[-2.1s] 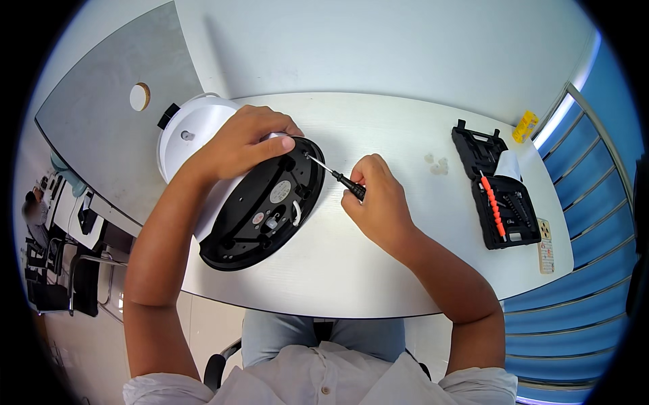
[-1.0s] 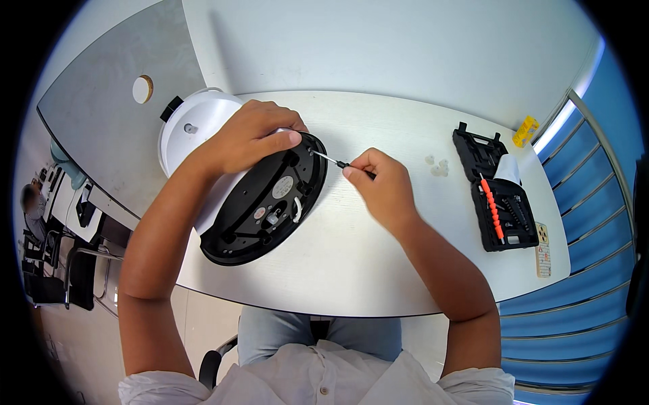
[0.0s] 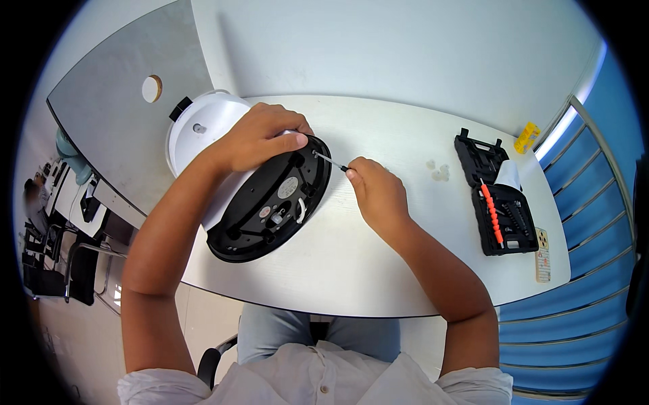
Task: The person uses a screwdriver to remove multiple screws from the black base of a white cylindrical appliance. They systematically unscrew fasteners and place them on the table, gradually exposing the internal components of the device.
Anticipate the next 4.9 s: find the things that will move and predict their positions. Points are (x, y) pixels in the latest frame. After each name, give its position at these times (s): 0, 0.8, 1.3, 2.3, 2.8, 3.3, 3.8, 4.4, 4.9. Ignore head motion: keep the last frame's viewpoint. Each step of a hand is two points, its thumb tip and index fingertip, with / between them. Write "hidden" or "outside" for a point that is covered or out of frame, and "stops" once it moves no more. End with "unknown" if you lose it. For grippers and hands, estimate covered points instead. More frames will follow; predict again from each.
black-handled screwdriver: (347, 170) (345, 173) (343, 172) (348, 168) (346, 171) (419, 140) (382, 159) (396, 147) (384, 143)
left hand: (303, 140)/(301, 141) (304, 139)/(302, 137) (303, 139)/(301, 139) (306, 140)/(304, 140) (305, 140)/(304, 140) (309, 129)/(301, 140) (308, 130)/(304, 139) (294, 134)/(301, 109) (242, 262)/(175, 216)
right hand: (348, 176)/(355, 177) (342, 180)/(352, 176) (358, 179)/(353, 182) (358, 176)/(363, 179) (342, 179)/(356, 187) (412, 150)/(409, 151) (380, 169)/(386, 170) (390, 154)/(391, 155) (376, 149)/(376, 149)

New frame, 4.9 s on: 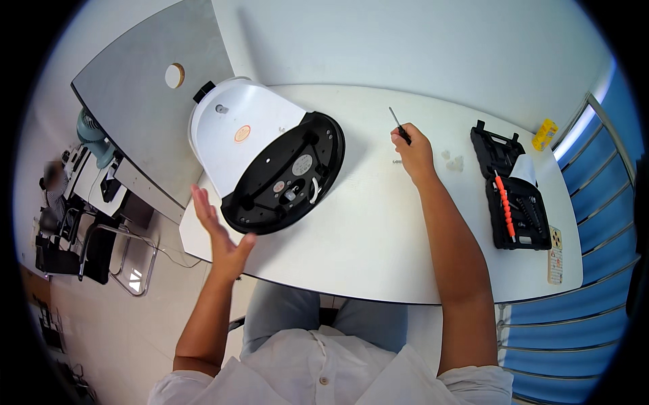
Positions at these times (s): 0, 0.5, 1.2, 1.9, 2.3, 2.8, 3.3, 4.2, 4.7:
white cylindrical appliance with black base: (266, 157) (269, 159) (300, 132) (290, 129) (288, 123) (290, 129) (293, 131) (267, 128) (260, 125)
black-handled screwdriver: (402, 131) (371, 136) (371, 146) (378, 138) (390, 130) (383, 140) (376, 143) (288, 145) (292, 144)
left hand: (255, 235)/(195, 190) (263, 219)/(251, 197) (286, 121)/(298, 91) (259, 88)/(271, 91) (242, 63)/(270, 79) (282, 88)/(289, 97) (289, 95)/(291, 103) (291, 101)/(294, 107) (295, 101)/(293, 108)
right hand: (393, 136)/(393, 136) (359, 141)/(354, 139) (361, 152)/(358, 153) (367, 142)/(360, 138) (378, 133)/(372, 130) (372, 142)/(369, 142) (364, 151)/(363, 151) (297, 133)/(290, 134) (297, 130)/(292, 133)

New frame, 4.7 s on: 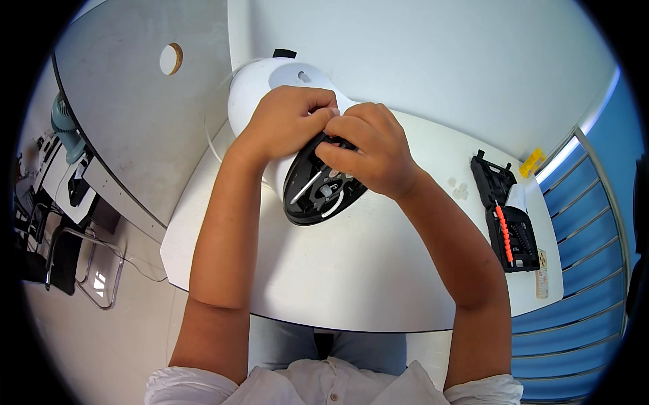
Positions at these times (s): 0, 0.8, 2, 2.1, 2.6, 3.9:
white cylindrical appliance with black base: (301, 142) (299, 140) (318, 142) stops
black-handled screwdriver: (327, 168) (331, 158) (388, 145) (398, 159) (396, 165) (382, 167)
right hand: (332, 151)/(330, 155) (330, 139)/(337, 136) (389, 172)/(395, 157) (416, 181)/(413, 171) (410, 181)/(416, 180) (396, 184)/(404, 182)

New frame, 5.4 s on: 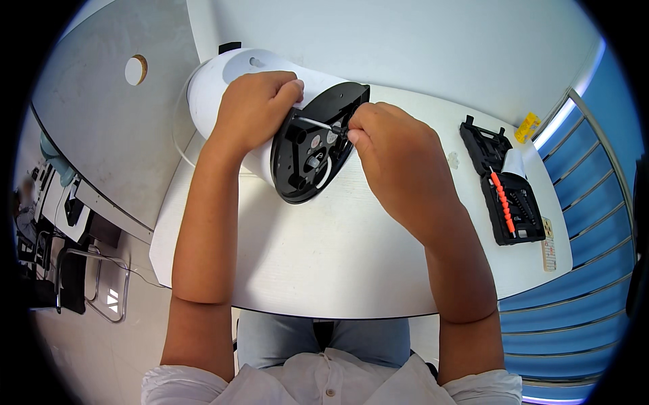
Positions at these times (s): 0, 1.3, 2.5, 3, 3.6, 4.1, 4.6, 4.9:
right hand: (350, 145)/(364, 136) (341, 149)/(357, 152) (336, 143)/(358, 141) (338, 140)/(362, 138) (352, 145)/(360, 144) (339, 142)/(348, 150) (349, 143)/(356, 131) (345, 137)/(355, 137)

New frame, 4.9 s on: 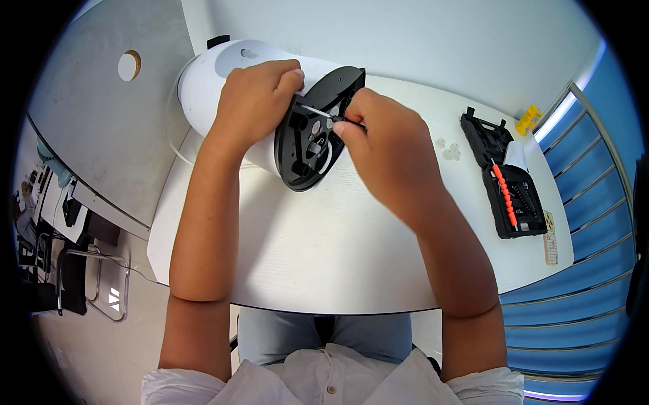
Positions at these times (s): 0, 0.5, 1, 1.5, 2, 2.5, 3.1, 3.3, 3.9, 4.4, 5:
white cylindrical appliance with black base: (273, 113) (273, 113) (274, 113) (273, 114) (277, 115) (276, 117) (271, 116) (270, 116) (268, 115) (265, 113) (258, 114)
black-handled screwdriver: (339, 119) (338, 125) (339, 121) (343, 121) (340, 121) (329, 123) (328, 132) (325, 140) (327, 142) (327, 141) (331, 148)
left hand: (293, 73)/(290, 89) (291, 75)/(290, 89) (292, 74)/(293, 88) (292, 75)/(292, 89) (278, 67)/(277, 66) (274, 80)/(282, 85) (276, 87)/(284, 86) (279, 86)/(286, 85) (279, 90)/(286, 88) (284, 86)/(288, 85) (285, 90)/(287, 94)
right hand: (344, 127)/(354, 126) (352, 139)/(359, 122) (343, 132)/(352, 124) (342, 129)/(358, 126) (352, 139)/(357, 126) (354, 141)/(354, 134) (331, 140)/(342, 155) (330, 150)/(340, 166) (329, 155)/(340, 154) (340, 152)/(347, 155) (331, 143)/(332, 168)

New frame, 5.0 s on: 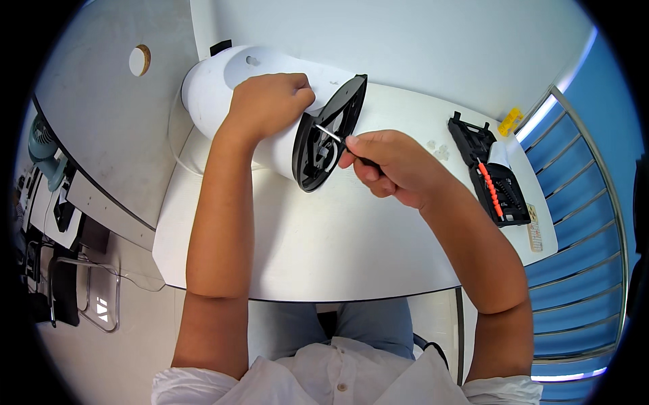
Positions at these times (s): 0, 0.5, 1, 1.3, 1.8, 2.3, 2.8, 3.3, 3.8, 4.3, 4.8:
white cylindrical appliance with black base: (274, 115) (280, 115) (288, 116) (288, 114) (291, 115) (289, 116) (284, 114) (287, 115) stops
black-handled screwdriver: (349, 147) (342, 138) (341, 146) (340, 145) (337, 133) (339, 134) (337, 140) (330, 133) (340, 135) (393, 116) (355, 137)
left hand: (302, 94)/(300, 98) (293, 93)/(296, 91) (291, 93)/(295, 90) (288, 90)/(293, 87) (286, 88)/(290, 89) (291, 91)/(296, 90) (297, 94)/(298, 93) (291, 93)/(295, 92) (293, 94)/(296, 93) (295, 86)/(294, 87) (293, 78)/(287, 64)
right hand: (350, 142)/(350, 165) (356, 155)/(360, 156) (343, 144)/(340, 160) (345, 157)/(350, 150) (351, 148)/(356, 146) (338, 140)/(351, 151) (339, 142)/(344, 155) (346, 152)/(350, 147) (339, 143)/(348, 150) (388, 123)/(389, 129) (351, 144)/(346, 137)

